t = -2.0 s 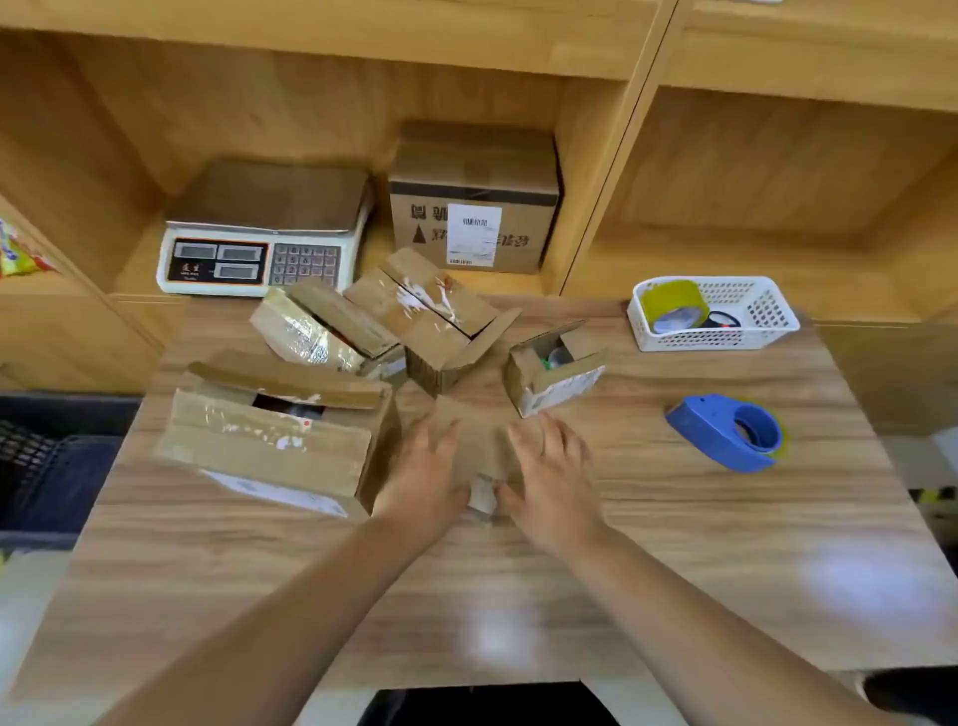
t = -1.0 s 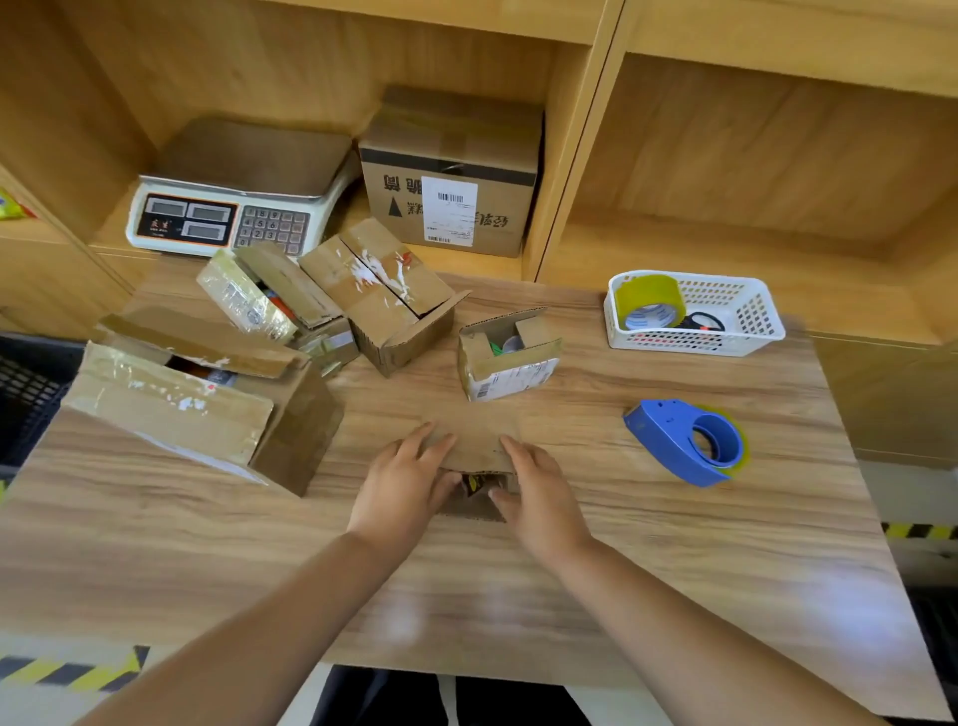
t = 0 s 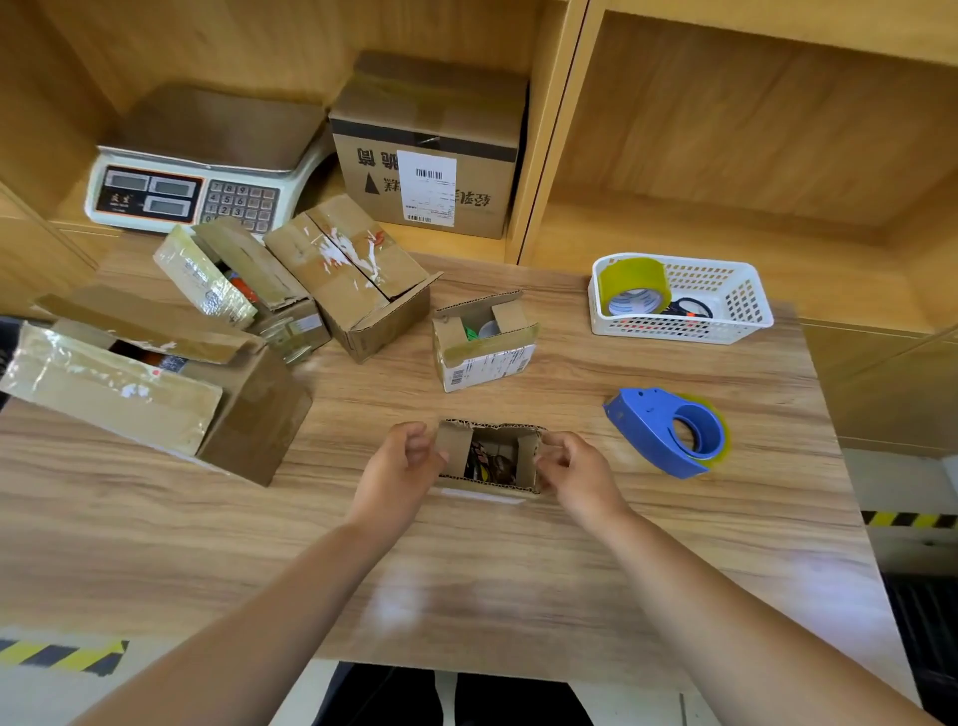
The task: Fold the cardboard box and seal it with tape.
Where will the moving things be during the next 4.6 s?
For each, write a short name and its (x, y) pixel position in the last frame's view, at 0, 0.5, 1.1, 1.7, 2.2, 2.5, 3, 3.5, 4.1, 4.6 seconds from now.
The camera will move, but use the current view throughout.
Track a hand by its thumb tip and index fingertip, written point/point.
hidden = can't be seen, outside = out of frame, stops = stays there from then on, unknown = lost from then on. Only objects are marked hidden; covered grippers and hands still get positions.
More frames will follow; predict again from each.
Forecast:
small brown cardboard box: (489, 460) (489, 454) (486, 459) (487, 467) (485, 461) (491, 451) (493, 449) (488, 453) (508, 461) (520, 457)
left hand: (441, 450)/(426, 425) (467, 461)/(429, 412) (463, 471)/(433, 415) (453, 502)/(453, 414) (462, 498)/(465, 396) (467, 515)/(472, 404) (471, 451)/(460, 406) (468, 446)/(436, 393) (508, 496)/(506, 395) (516, 514)/(483, 423)
right hand: (537, 459)/(538, 442) (556, 442)/(544, 439) (548, 452)/(520, 459) (526, 469)/(519, 471) (529, 466)/(508, 448) (533, 471)/(505, 434) (559, 423)/(547, 400) (545, 451)/(533, 431) (511, 496)/(527, 453) (535, 477)/(548, 431)

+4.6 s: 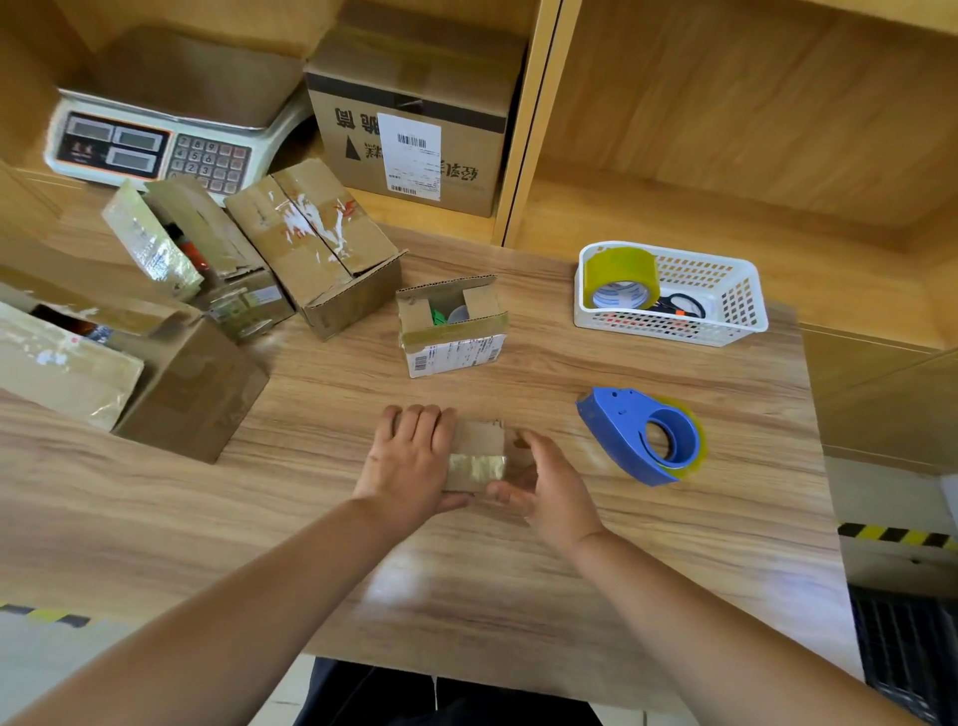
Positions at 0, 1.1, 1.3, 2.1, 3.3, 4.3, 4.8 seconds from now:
small brown cardboard box: (473, 455) (462, 442) (424, 431) (398, 370) (492, 371) (459, 433) (466, 432)
left hand: (465, 514)/(439, 415) (455, 429)/(395, 398) (382, 385)/(383, 396) (343, 342)/(389, 349) (441, 411)/(442, 335) (403, 464)/(444, 422) (396, 495)/(442, 436)
right hand: (479, 480)/(508, 428) (490, 447)/(489, 408) (480, 442)/(469, 399) (465, 392)/(458, 357) (571, 365)/(550, 374) (510, 471)/(506, 465) (623, 457)/(651, 434)

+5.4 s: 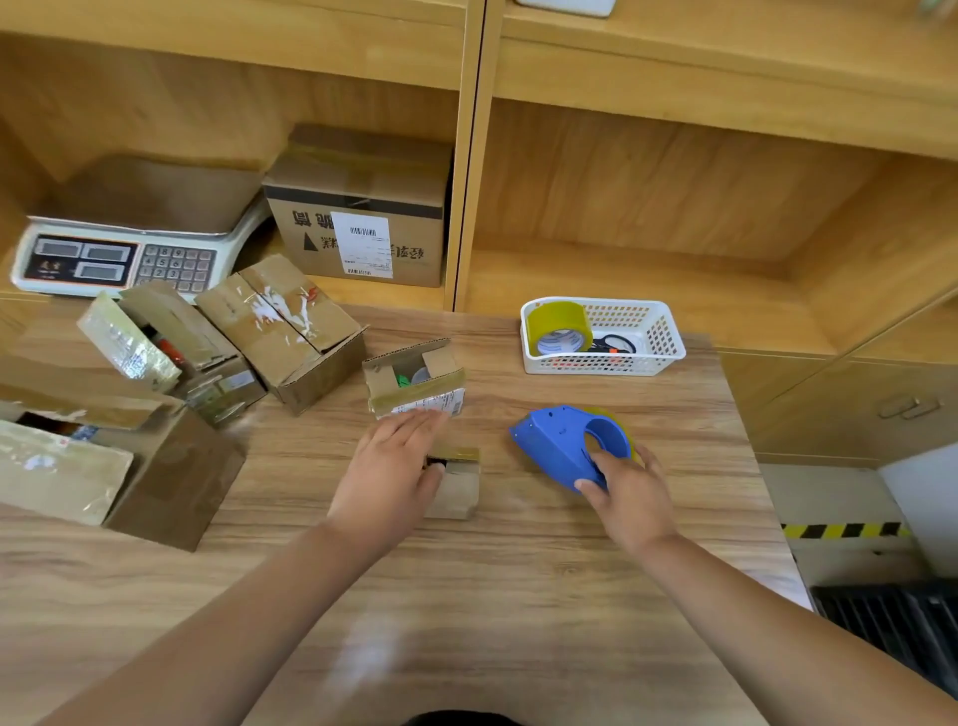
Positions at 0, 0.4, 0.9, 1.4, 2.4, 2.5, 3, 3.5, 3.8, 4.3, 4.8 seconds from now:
small brown cardboard box: (452, 484) (390, 497) stops
blue tape dispenser: (570, 445) (530, 455) (509, 466) (507, 481) (541, 477) (539, 476) (533, 460) (537, 455) (522, 437) (513, 429) (572, 450)
short strip of clear tape: hidden hidden hidden (457, 417) (448, 405) (447, 406) (435, 400) (436, 390) (456, 398) (441, 397) (427, 397)
left hand: (433, 455)/(439, 409) (470, 428)/(484, 363) (467, 438)/(473, 427) (449, 408)/(451, 415) (422, 383)/(424, 386) (424, 385)/(425, 389) (416, 368)/(417, 376) (420, 361)/(425, 373) (441, 383)/(456, 401) (451, 409)/(458, 428) (426, 388)/(440, 414)
right hand: (579, 476)/(587, 452) (561, 495)/(564, 464) (548, 506)/(549, 472) (553, 486)/(569, 494) (568, 480)/(601, 500) (567, 478)/(603, 502) (552, 461)/(587, 484) (550, 451)/(594, 478) (532, 431)/(577, 457) (518, 404)/(556, 433) (561, 454)/(591, 453)

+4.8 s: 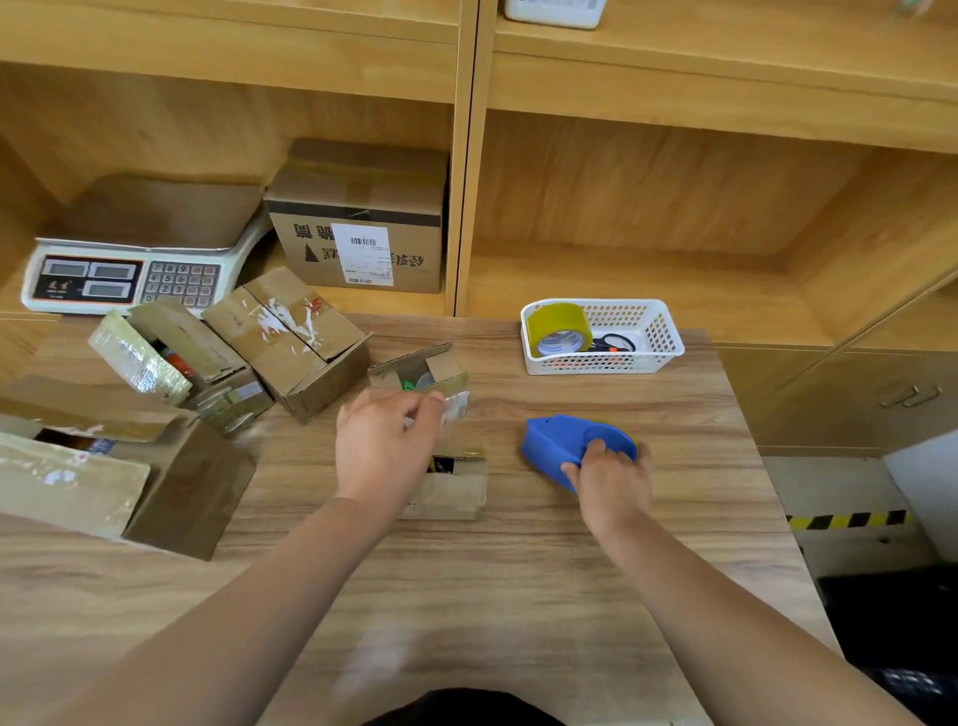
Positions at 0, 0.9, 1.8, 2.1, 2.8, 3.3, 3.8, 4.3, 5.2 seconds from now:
small brown cardboard box: (449, 486) (449, 486) (449, 486) (449, 486) (449, 486) (449, 486) (449, 486) (426, 474) (437, 482)
blue tape dispenser: (576, 449) (591, 477) stops
short strip of clear tape: (434, 401) (430, 445) (387, 507) (388, 508) (392, 496) (395, 491) (391, 493) (399, 495) (400, 502)
left hand: (433, 393)/(447, 417) (352, 402)/(415, 441) (370, 506)/(374, 509) (373, 502)/(376, 507) (374, 491)/(376, 508) (376, 494)/(374, 512) (373, 495)/(366, 506) (357, 533)/(390, 504) (382, 512)/(387, 495)
right hand: (566, 453)/(595, 451) (450, 462)/(433, 429) (402, 486)/(410, 498) (408, 484)/(415, 493) (415, 479)/(419, 497) (419, 477)/(423, 487) (420, 476)/(423, 486) (416, 474)/(422, 477) (411, 489)/(416, 497)

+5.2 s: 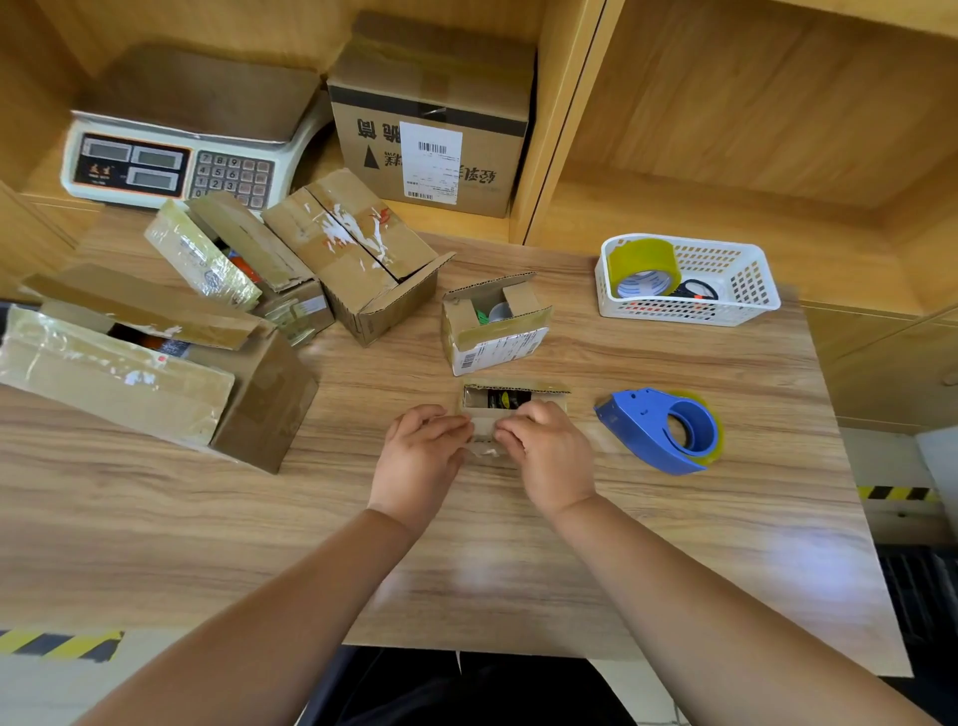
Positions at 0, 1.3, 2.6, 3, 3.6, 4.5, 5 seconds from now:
small brown cardboard box: (497, 419) (496, 412) (500, 412) (500, 411) (505, 426) (514, 418) (532, 426)
short strip of clear tape: (484, 437) (473, 433) (468, 436) (467, 433) (507, 434) stops
left hand: (467, 446)/(468, 429) (448, 430)/(463, 427) (454, 430)/(435, 424) (459, 420)/(443, 411) (448, 410)/(445, 389) (506, 433)/(501, 356) (514, 436)/(510, 365)
right hand: (498, 426)/(499, 433) (483, 436)/(498, 435) (491, 441)/(499, 445) (504, 437)/(501, 446) (528, 461)/(550, 400) (533, 456)/(545, 409) (550, 448)/(569, 404)

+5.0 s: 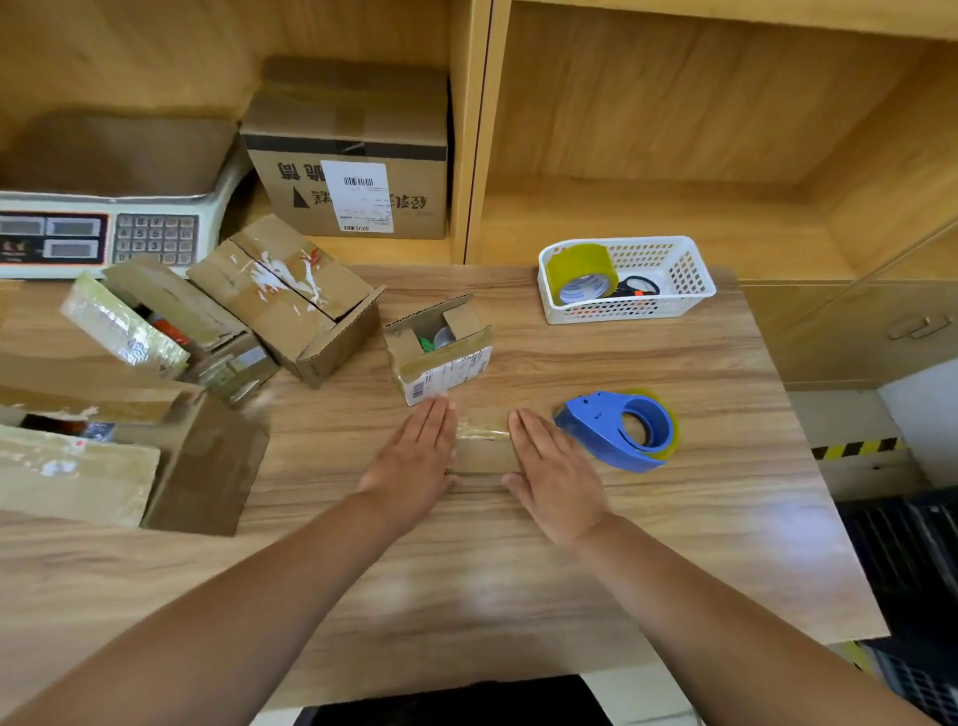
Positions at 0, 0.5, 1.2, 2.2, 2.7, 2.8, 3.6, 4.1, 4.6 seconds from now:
small brown cardboard box: (482, 449) (502, 467) (486, 480) stops
blue tape dispenser: (618, 428) (619, 422) (603, 429) (587, 451) (567, 477) (567, 480) (554, 438) (528, 449) (526, 454)
left hand: (467, 462)/(452, 392) (490, 483)/(458, 445) (535, 452)/(502, 372) (520, 465)/(521, 430) (486, 450)/(492, 451) (486, 450)/(493, 454) (376, 428)/(374, 439) (378, 449)/(372, 460) (394, 465)/(389, 469)
right hand: (506, 468)/(519, 420) (613, 458)/(629, 426) (630, 459)/(625, 424) (628, 491)/(613, 443) (605, 510)/(587, 436) (586, 549)/(580, 429) (574, 479)/(560, 413) (545, 483)/(537, 426) (546, 483)/(540, 430)

